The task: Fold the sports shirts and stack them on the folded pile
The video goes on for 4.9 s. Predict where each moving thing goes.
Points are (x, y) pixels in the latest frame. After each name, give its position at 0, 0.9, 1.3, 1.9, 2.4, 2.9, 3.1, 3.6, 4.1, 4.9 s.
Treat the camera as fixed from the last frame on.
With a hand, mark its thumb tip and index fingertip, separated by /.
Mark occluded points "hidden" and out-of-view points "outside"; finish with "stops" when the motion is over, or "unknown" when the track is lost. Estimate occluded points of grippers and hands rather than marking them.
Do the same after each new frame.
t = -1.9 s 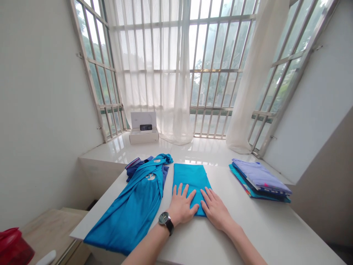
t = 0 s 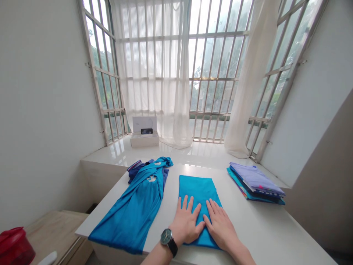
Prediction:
partly folded turquoise sports shirt: (199, 205) (199, 203) (202, 217) (200, 219) (192, 184) (193, 185) (194, 183) (196, 189) stops
right hand: (204, 215)/(207, 202) (205, 220)/(206, 205) outside/(213, 230) outside/(209, 237) (210, 206)/(201, 195) (212, 204)/(206, 197) (212, 199)/(208, 198) (210, 193)/(216, 203) (211, 193)/(213, 201) (213, 197)/(215, 203)

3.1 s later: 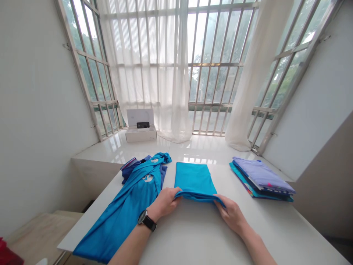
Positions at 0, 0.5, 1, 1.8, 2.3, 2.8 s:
partly folded turquoise sports shirt: (195, 183) (197, 189) stops
left hand: (181, 196)/(184, 197) (181, 188)/(179, 193) (179, 188)/(175, 194) (176, 189)/(171, 197) (190, 200)/(192, 187) (193, 204)/(193, 190)
right hand: (215, 200)/(210, 198) (214, 193)/(220, 204) (214, 193)/(216, 201) (216, 197)/(218, 203) (216, 198)/(219, 203) (212, 193)/(209, 187)

